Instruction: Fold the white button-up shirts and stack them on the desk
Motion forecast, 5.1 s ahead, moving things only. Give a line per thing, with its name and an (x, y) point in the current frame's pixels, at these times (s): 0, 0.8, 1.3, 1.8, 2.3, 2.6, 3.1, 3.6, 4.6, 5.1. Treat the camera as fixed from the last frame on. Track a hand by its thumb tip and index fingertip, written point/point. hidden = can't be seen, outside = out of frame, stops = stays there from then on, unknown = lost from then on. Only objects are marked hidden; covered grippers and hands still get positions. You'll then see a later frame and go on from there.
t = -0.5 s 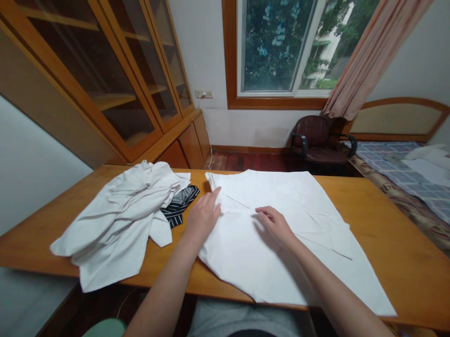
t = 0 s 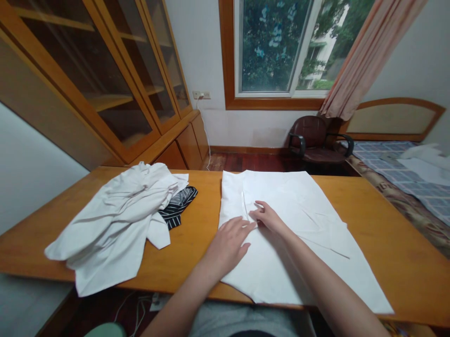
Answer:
white button-up shirt: (281, 234) (284, 234) (286, 234) (286, 234) (273, 230) (273, 230) (275, 229) (275, 229) (275, 230) (269, 228)
left hand: (246, 243)/(255, 224) (234, 271)/(254, 263) (236, 238)/(240, 234) (235, 224)/(231, 205) (220, 222)/(222, 210) (245, 262)/(252, 243) (246, 266)/(254, 247) (249, 277)/(256, 248) (216, 228)/(215, 215) (214, 221)/(212, 207)
right hand: (249, 212)/(253, 203) (263, 207)/(267, 195) (260, 201)/(265, 188) (265, 209)/(266, 196) (257, 199)/(256, 190) (245, 198)/(243, 189) (239, 190)/(239, 180) (227, 188)/(228, 180) (264, 214)/(257, 210) (262, 224)/(257, 220)

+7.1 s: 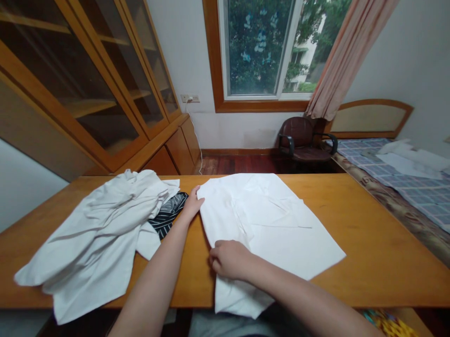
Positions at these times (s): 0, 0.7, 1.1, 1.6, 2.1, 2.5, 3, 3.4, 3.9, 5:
white button-up shirt: (260, 232) (247, 227) (243, 228) (235, 234) (241, 241) (248, 241) (247, 242) (248, 242) (252, 241) (235, 233)
left hand: (204, 199)/(200, 188) (198, 190)/(197, 180) (200, 221)/(190, 205) (183, 225)/(180, 203) (210, 219)/(226, 202) (237, 241)/(258, 224) (217, 230)/(218, 220) (220, 217)/(214, 208) (227, 226)/(219, 213) (221, 264)/(216, 252)
right hand: (214, 264)/(211, 264) (213, 251)/(203, 247) (262, 209)/(259, 200) (264, 230)/(261, 218) (257, 226)/(253, 216) (256, 203)/(253, 200) (240, 194)/(246, 186) (240, 190)/(241, 178) (252, 192)/(256, 185) (232, 196)/(236, 184)

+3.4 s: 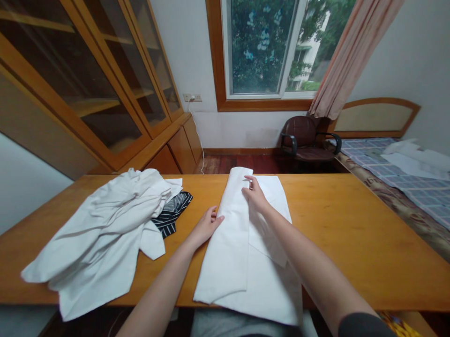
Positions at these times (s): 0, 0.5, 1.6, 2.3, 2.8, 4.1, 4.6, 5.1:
white button-up shirt: (251, 242) (255, 241) (238, 233) (238, 232) (240, 233) (243, 233) (242, 233) (249, 230)
left hand: (223, 216)/(217, 207) (230, 226)/(222, 213) (224, 263)/(219, 252) (199, 242)/(204, 241) (223, 279)/(227, 281) (218, 245)/(213, 223) (219, 237)/(212, 221) (221, 249)/(212, 221)
right hand: (243, 190)/(244, 178) (255, 192)/(259, 185) (235, 196)/(239, 184) (242, 176)/(240, 168) (264, 177)/(264, 179) (257, 192)/(260, 179) (259, 203)/(263, 205) (265, 195)/(265, 197)

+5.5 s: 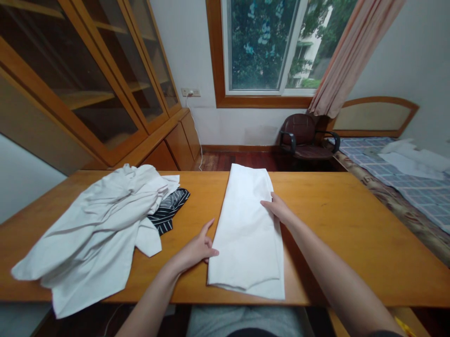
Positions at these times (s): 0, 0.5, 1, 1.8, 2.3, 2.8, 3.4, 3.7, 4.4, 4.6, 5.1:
white button-up shirt: (248, 227) (255, 231) (255, 239) (245, 221) (246, 223) (246, 224) (247, 219) stops
left hand: (219, 253)/(211, 221) (234, 274)/(227, 233) (221, 214)/(224, 209) (217, 221)/(212, 224) (206, 208)/(201, 197) (200, 205)/(200, 201) (197, 202)/(198, 198) (200, 197)/(197, 201) (208, 196)/(210, 189) (242, 209)/(244, 198) (221, 206)/(220, 195)
right hand: (261, 202)/(262, 197) (261, 197)/(262, 184) (252, 206)/(246, 198) (263, 200)/(263, 186) (290, 208)/(292, 201) (292, 208)/(291, 208) (300, 199)/(298, 198) (293, 198)/(294, 202) (292, 196)/(292, 188) (257, 204)/(254, 193) (290, 208)/(292, 197)

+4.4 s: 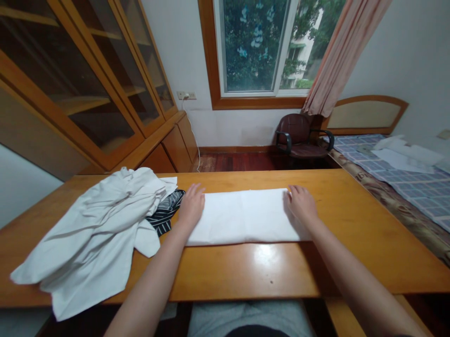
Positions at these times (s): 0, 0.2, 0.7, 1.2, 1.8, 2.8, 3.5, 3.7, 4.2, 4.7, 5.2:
left hand: (205, 196)/(207, 190) (239, 207)/(241, 197) (218, 206)/(218, 195) (229, 208)/(230, 196) (212, 205)/(211, 194) (229, 221)/(226, 207) (229, 209)/(226, 197) (237, 206)/(234, 195) (204, 210)/(200, 199) (193, 221)/(187, 206) (194, 223)/(188, 209)
right hand: (287, 193)/(287, 186) (253, 202)/(251, 192) (285, 205)/(287, 195) (267, 199)/(268, 189) (279, 203)/(281, 193) (267, 218)/(270, 205) (263, 205)/(264, 194) (252, 204)/(253, 194) (283, 206)/(283, 196) unknown

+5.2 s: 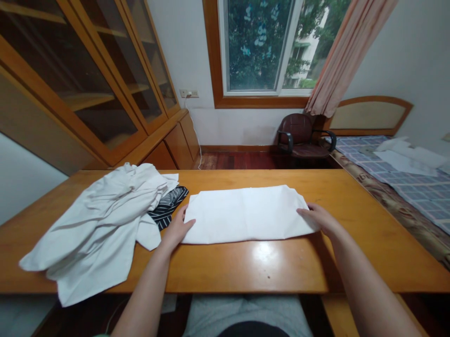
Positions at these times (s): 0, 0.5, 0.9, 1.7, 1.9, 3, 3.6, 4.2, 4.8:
white button-up shirt: (245, 214) (252, 213) (240, 213) (244, 214) (248, 214) (257, 215) (257, 216) stops
left hand: (194, 219)/(189, 205) (213, 221)/(207, 207) (211, 221)/(207, 208) (198, 216)/(195, 205) (199, 211)/(197, 199) (238, 208)/(242, 203) (231, 206)/(235, 198) (221, 202)/(227, 197) (216, 209)/(216, 206)
right hand: (298, 210)/(297, 211) (290, 176)/(289, 178) (254, 174)/(252, 177) (291, 204)/(291, 198) (251, 214)/(248, 204) (250, 232)/(244, 218) (238, 241)/(238, 243) (215, 252)/(218, 250) (226, 248)/(227, 247)

